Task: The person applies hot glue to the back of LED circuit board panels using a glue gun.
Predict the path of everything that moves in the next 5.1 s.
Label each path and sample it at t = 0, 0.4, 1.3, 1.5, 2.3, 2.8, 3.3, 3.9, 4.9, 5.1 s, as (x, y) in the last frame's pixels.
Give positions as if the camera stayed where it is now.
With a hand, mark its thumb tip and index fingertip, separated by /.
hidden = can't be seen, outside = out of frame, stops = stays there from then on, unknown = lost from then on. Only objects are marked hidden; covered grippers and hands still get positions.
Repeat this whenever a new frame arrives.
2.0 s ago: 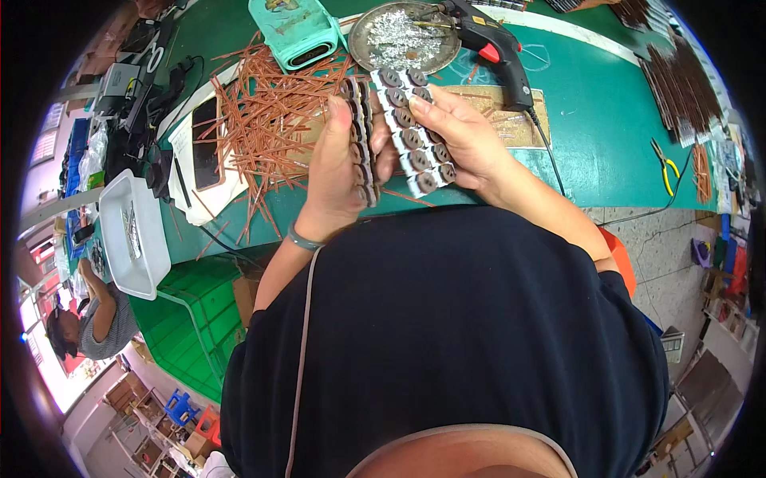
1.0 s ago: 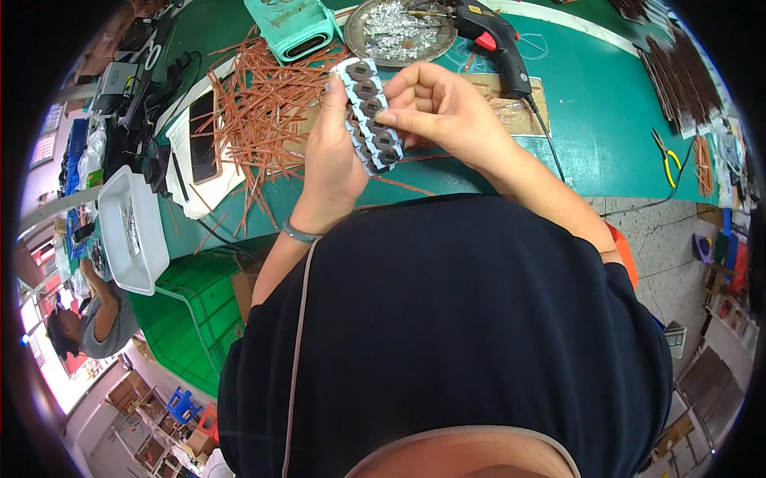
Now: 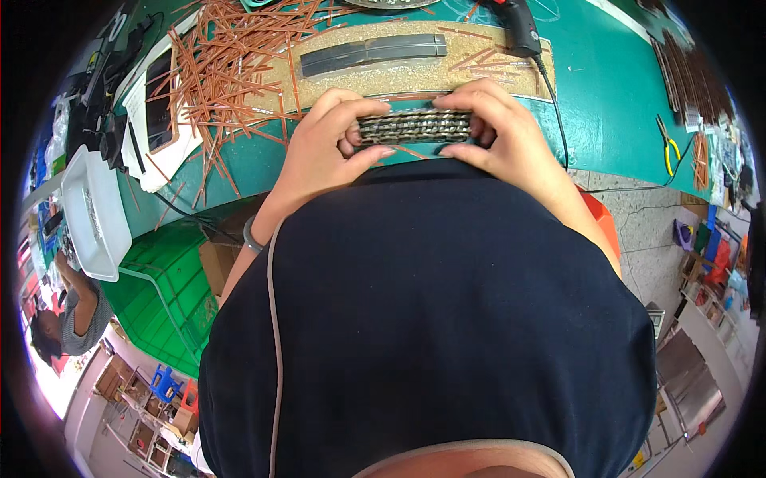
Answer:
bundle of circuit board strips: (414, 127) (413, 125) (430, 106) (418, 96) (150, 80) (82, 204) hidden hidden hidden hidden
white LED circuit board panel: hidden hidden hidden hidden hidden hidden hidden (403, 26) outside outside
left hand: (385, 150)/(384, 109) (387, 146)/(384, 112) (412, 92)/(423, 112) (387, 64)/(435, 118) (136, 90)/(164, 61) (95, 108)/(84, 111) (271, 12)/outside (332, 50)/(329, 37) (331, 78)/(316, 32) (183, 69)/(141, 49)
right hand: (457, 153)/(445, 106) (452, 147)/(446, 108) (484, 46)/(440, 48) (471, 21)/(426, 46) (533, 55)/(509, 40) outside unknown

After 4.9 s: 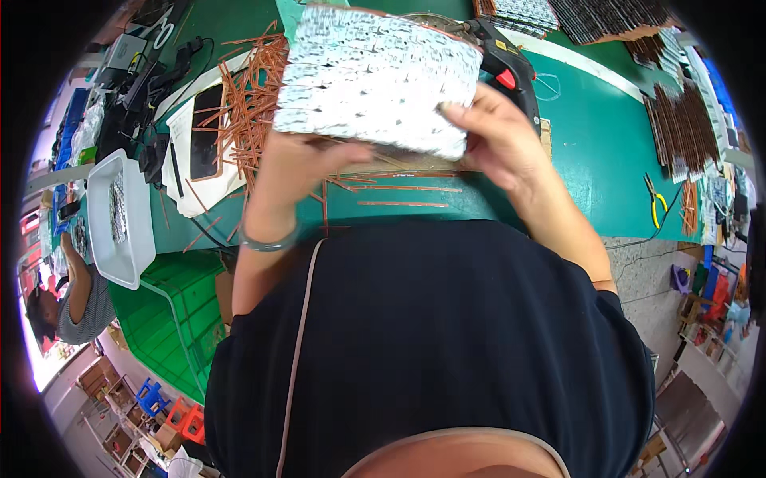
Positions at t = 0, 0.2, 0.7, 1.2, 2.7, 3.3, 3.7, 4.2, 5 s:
white LED circuit board panel: (377, 81) (472, 75) (409, 108) (406, 86) (441, 92) (429, 105) (421, 104) (418, 102) (425, 103)
left hand: (364, 156)/(354, 112) (240, 121)/(205, 90) (347, 122)/(341, 113) (346, 106)/(346, 94) (323, 119)/(324, 112) (333, 117)/(341, 83) (324, 118)/(332, 84) stops
right hand: (447, 103)/(431, 85) (503, 94)/(495, 63) (469, 123)/(470, 93) (451, 101)/(449, 88) (506, 130)/(495, 92) (518, 107)/(487, 98) (533, 91)/(485, 87) (528, 89)/(483, 87) (532, 89)/(492, 76)

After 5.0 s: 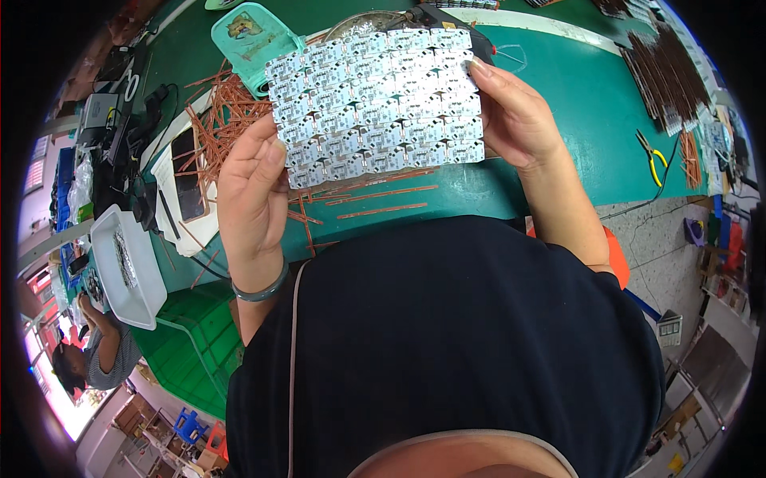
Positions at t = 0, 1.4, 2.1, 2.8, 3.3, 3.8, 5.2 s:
white LED circuit board panel: (378, 108) (378, 104) (365, 134) (371, 145) (350, 156) (362, 181) (341, 178)
left hand: (274, 146)/(286, 111) (279, 148)/(292, 111) (272, 150)/(269, 140) (280, 129)/(318, 113) (303, 130)/(320, 115) (303, 154)/(326, 145) (313, 157)/(340, 132)
right hand: (484, 67)/(438, 63) (484, 61)/(447, 58) (457, 77)/(431, 62) (401, 110)/(388, 94) (377, 122)/(366, 108) (361, 228)/(363, 228) (372, 186)/(362, 162)

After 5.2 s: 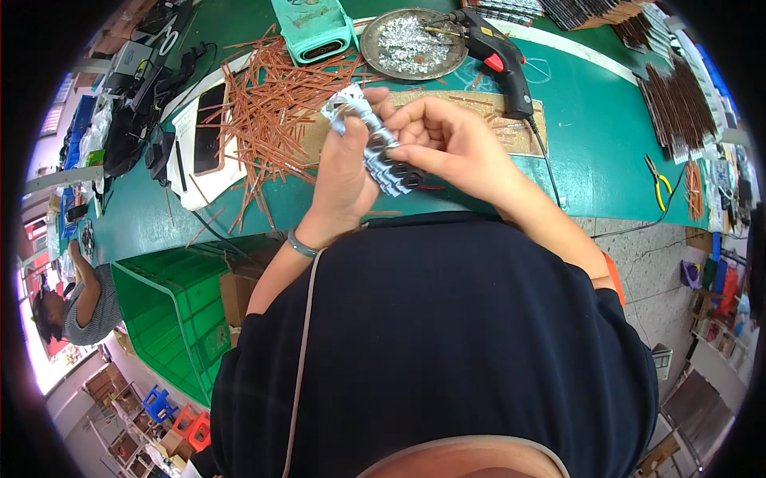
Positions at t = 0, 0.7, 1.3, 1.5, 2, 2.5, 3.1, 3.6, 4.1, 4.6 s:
white LED circuit board panel: (371, 141) (416, 177) (419, 176) (421, 175) (422, 163) (408, 152) (97, 161) (115, 225) (127, 224) (127, 224)
white LED circuit board panel: outside outside outside outside outside outside outside outside outside (404, 79)
left hand: (350, 114)/(377, 101) (395, 197)/(393, 158) (398, 195)/(395, 164) (408, 192)/(401, 159) (416, 168)/(416, 163) (386, 126)/(426, 163) (108, 183)/(103, 180) (134, 196)/(125, 206) (166, 135)/(158, 130) (371, 104)/(371, 89)
right hand: (401, 152)/(394, 130) (442, 191)/(427, 156) (453, 190)/(450, 161) (452, 191)/(450, 162) (471, 138)/(452, 127) (466, 110)/(439, 106) (531, 128)/(516, 114) (569, 30)/(571, 32) outside (461, 88)/(455, 60)

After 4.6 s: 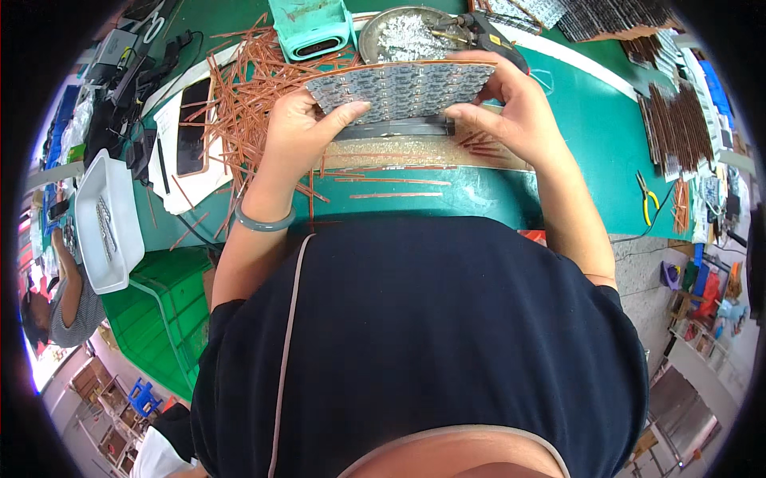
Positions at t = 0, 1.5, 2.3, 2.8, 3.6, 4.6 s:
white LED circuit board panel: (401, 92) (440, 73) (396, 101) (394, 97) (396, 115) (383, 77)
left hand: (362, 110)/(362, 93) (265, 118)/(245, 89) (350, 116)/(346, 109) (350, 112)/(338, 105) (347, 123)/(340, 115) (256, 116)/(236, 92)
right hand: (459, 99)/(455, 69) (508, 86)/(498, 50) (454, 99)/(455, 73) (457, 113)/(460, 84) (449, 116)/(452, 95) (451, 115)/(439, 87)

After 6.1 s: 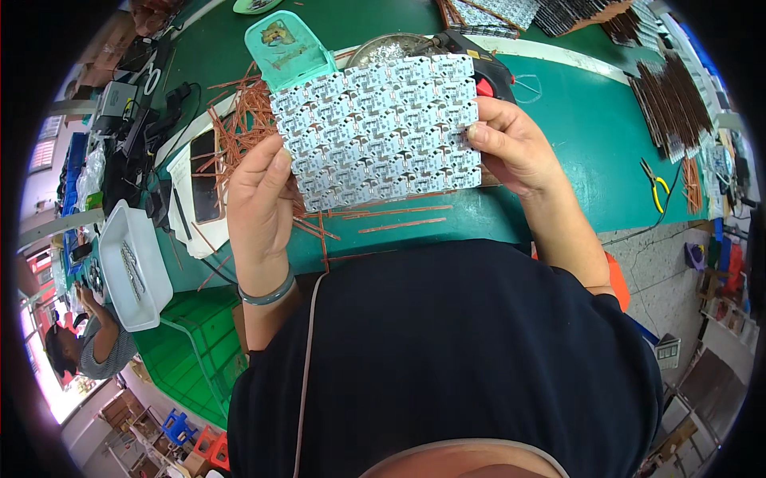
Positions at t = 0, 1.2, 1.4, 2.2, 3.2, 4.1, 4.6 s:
white LED circuit board panel: (378, 131) (384, 130) (383, 126) (377, 123) (391, 118) (405, 138) (396, 153)
left hand: (277, 159)/(289, 132) (275, 147)/(294, 122) (279, 146)/(294, 121) (294, 145)/(311, 119) (316, 135)/(322, 122) (257, 120)/(332, 109) (322, 125)/(349, 110)
right hand: (464, 128)/(436, 113) (474, 109)/(442, 100) (484, 112)/(449, 96) (469, 110)/(443, 100) (499, 112)/(450, 93) (451, 122)/(439, 95) (436, 134)/(425, 109)

